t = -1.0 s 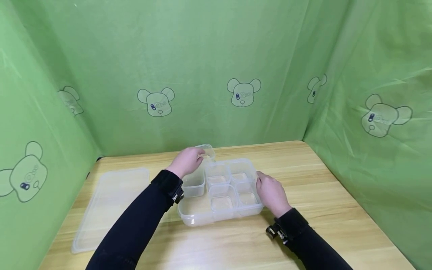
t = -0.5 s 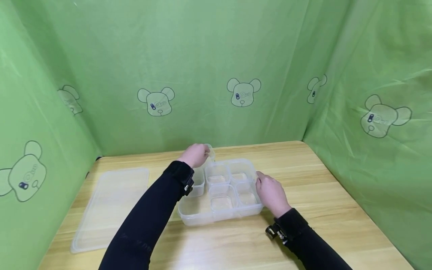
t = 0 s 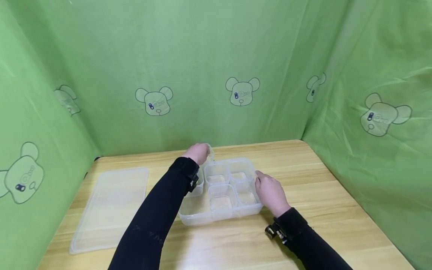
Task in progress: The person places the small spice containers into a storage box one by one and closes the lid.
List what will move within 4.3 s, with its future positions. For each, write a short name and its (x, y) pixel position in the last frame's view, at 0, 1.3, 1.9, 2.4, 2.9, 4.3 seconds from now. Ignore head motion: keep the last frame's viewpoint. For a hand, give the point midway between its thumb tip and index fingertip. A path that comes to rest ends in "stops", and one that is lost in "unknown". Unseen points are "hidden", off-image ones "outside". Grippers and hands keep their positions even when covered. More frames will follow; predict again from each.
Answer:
small clear plastic spice container: (205, 154) (202, 155) (203, 154) (202, 151) (200, 148) (190, 170)
left hand: (218, 154) (212, 158) (217, 153) (214, 149) (210, 148) (201, 170)

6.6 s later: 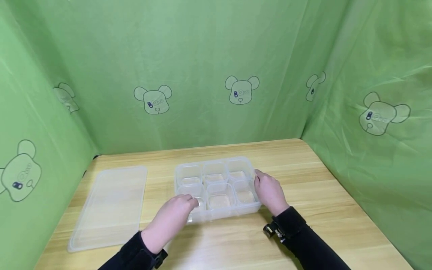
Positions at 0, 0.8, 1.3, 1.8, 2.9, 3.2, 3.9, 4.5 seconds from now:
left hand: (203, 205) (207, 208) (207, 210) (207, 209) (197, 195) (183, 189) (135, 194) (110, 202)

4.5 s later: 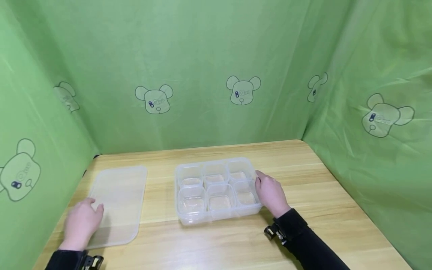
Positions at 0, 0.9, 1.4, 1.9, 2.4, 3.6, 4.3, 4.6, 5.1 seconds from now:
translucent rectangular box lid: (111, 205) (113, 206) (117, 205) (118, 201) (123, 194) (144, 151) (190, 148) (199, 158) (205, 180)
left hand: (110, 201) (93, 219) (97, 219) (96, 211) (101, 191) (134, 161) (178, 169) (195, 180) (207, 199)

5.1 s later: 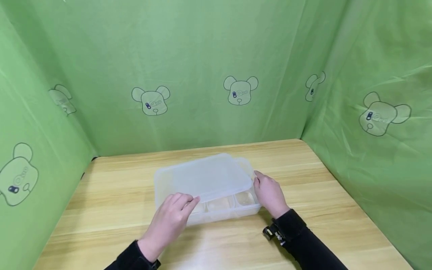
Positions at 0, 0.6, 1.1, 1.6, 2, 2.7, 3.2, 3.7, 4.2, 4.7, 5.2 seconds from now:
translucent rectangular box lid: (203, 181) (206, 185) (208, 186) (207, 186) (207, 185) (207, 185) (207, 185) (207, 185) (207, 185) (208, 184) (212, 183)
left hand: (205, 201) (210, 208) (210, 210) (210, 211) (208, 212) (196, 203) (181, 187) (173, 183) (173, 186) (175, 187) (179, 186)
right hand: (265, 174) (265, 173) (265, 173) (265, 173) (264, 173) (264, 173) (265, 172) (260, 171) (256, 174) (257, 175) (262, 173)

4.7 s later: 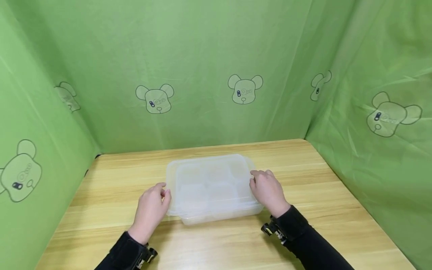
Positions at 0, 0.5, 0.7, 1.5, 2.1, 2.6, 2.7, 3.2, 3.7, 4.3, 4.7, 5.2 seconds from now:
translucent rectangular box lid: (212, 184) (216, 183) stops
left hand: (179, 186) (182, 186) (184, 186) (187, 188) stops
right hand: (261, 175) (266, 174) stops

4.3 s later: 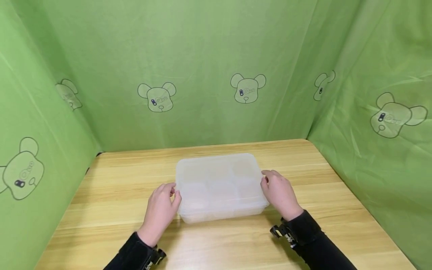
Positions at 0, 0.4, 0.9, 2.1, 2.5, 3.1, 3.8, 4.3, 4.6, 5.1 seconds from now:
left hand: (188, 188) (187, 187) (189, 188) (188, 188) (190, 188) (190, 190) (188, 187) (188, 184) (189, 180) (189, 175)
right hand: (273, 175) (273, 174) (271, 175) (272, 175) (273, 176) (273, 176) (272, 175) (272, 173) (271, 171) (269, 166)

